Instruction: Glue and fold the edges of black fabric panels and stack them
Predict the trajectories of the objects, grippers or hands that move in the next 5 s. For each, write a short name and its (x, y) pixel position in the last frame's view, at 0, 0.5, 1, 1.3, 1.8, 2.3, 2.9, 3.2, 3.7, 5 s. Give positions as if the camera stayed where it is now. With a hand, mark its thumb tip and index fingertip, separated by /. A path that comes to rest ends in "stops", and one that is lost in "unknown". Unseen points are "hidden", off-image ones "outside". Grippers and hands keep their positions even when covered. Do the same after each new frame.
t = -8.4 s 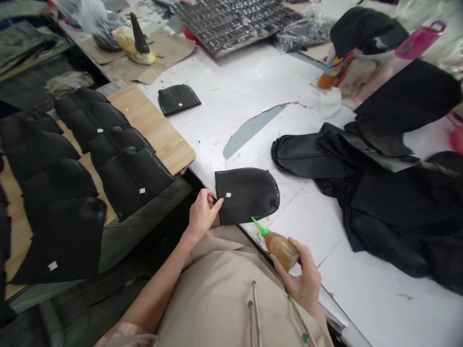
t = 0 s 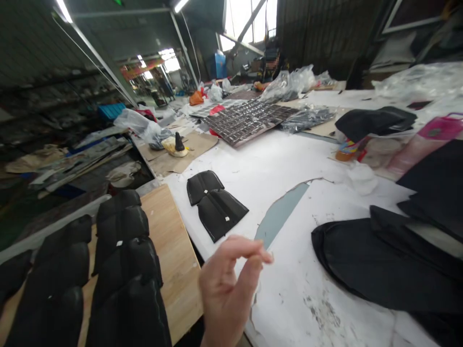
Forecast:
black fabric panel with white sticker: (365, 260) (365, 260) (365, 260) (365, 260) (365, 260) (368, 266) (346, 273) (299, 330) (302, 340) (306, 337)

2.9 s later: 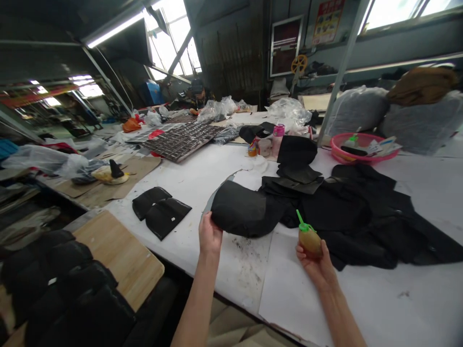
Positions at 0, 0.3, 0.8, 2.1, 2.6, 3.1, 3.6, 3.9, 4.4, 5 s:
glue bottle with green nozzle: (310, 241) (307, 240) (281, 233) (283, 224) (283, 223) (283, 224) (282, 225) (275, 229) (264, 228) (264, 217)
black fabric panel with white sticker: (240, 209) (228, 256) (230, 260) (232, 257) (234, 255) (233, 248) (231, 260) (232, 257) stops
left hand: (215, 213)/(216, 214) (204, 278)/(207, 282) (226, 301)/(227, 283) (218, 214)/(219, 214) (234, 238)/(232, 229) (222, 221)/(224, 224) (233, 225)/(232, 227) (236, 231)/(236, 228) (242, 239)/(238, 226) (242, 239)/(237, 226)
right hand: (320, 240)/(305, 235) (316, 238)/(304, 234) (290, 229)/(282, 229) (292, 220)/(282, 222) (291, 219)/(281, 220) (292, 219)/(281, 222) (290, 219)/(279, 222) (279, 226)/(277, 223) (261, 235)/(267, 218) (261, 223)/(268, 209)

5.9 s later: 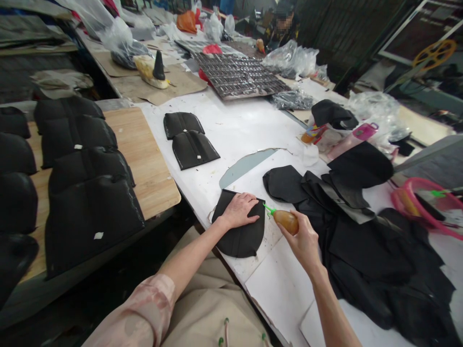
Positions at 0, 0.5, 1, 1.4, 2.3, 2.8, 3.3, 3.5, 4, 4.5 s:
glue bottle with green nozzle: (286, 221) (286, 222) (287, 227) (287, 232) (289, 250) (291, 261) (290, 265) (290, 267) (289, 277) (289, 282)
left hand: (259, 217)/(259, 203) (258, 217)/(259, 204) (258, 217)/(259, 204) (258, 217)/(259, 204) (258, 217)/(259, 204) (257, 216)/(258, 203) (252, 256)/(255, 248) (251, 253)/(253, 247) stops
right hand: (281, 222)/(289, 211) (283, 223)/(289, 212) (283, 228)/(290, 216) (284, 234)/(292, 222) (286, 254)/(295, 240) (287, 265)/(296, 250) (284, 268)/(295, 253) (284, 272)/(294, 256) (283, 283)/(294, 266) (284, 288)/(294, 269)

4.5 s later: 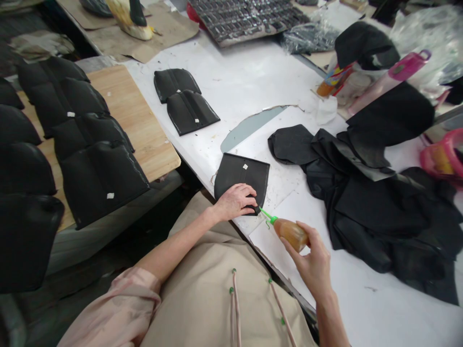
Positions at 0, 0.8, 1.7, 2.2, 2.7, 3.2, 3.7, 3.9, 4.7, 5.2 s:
glue bottle with green nozzle: (290, 233) (289, 233) (289, 233) (293, 234) (308, 231) (292, 228) (290, 229) (290, 231) (286, 234) (285, 234)
left hand: (254, 211)/(255, 206) (252, 209)/(253, 207) (252, 208)/(253, 207) (253, 208)/(253, 207) (264, 199)/(260, 196) (263, 199)/(259, 196) (262, 199)/(259, 196) (262, 198)/(259, 196) (263, 195)/(260, 193) (252, 209)/(255, 199)
right hand: (285, 238)/(296, 223) (285, 238)/(295, 224) (286, 239)/(295, 224) (295, 236)/(296, 225) (306, 235)/(316, 224) (286, 233)/(302, 222) (286, 235)/(300, 222) (285, 236)/(299, 223) (281, 239)/(294, 226) (279, 239)/(292, 226)

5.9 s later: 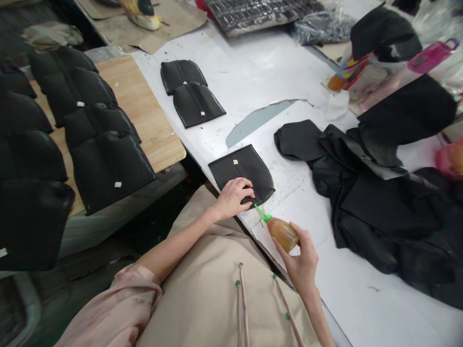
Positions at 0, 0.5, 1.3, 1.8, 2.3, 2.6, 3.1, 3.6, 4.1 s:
glue bottle with green nozzle: (282, 233) (276, 234) (269, 234) (272, 235) (278, 235) (311, 237) (306, 234) (290, 237) (283, 235)
left hand: (250, 202)/(253, 199) (248, 202)/(252, 198) (248, 202)/(252, 198) (249, 201)/(252, 198) (249, 201)/(252, 198) (249, 201)/(253, 198) (260, 199)/(261, 190) (257, 202)/(260, 191) (256, 201)/(260, 191)
right hand: (277, 238)/(289, 224) (271, 240)/(284, 225) (264, 240)/(277, 225) (267, 242)/(280, 226) (275, 240)/(284, 226) (326, 237)/(306, 221) (305, 235)/(314, 226) (284, 241)/(299, 230) (277, 240)/(295, 228)

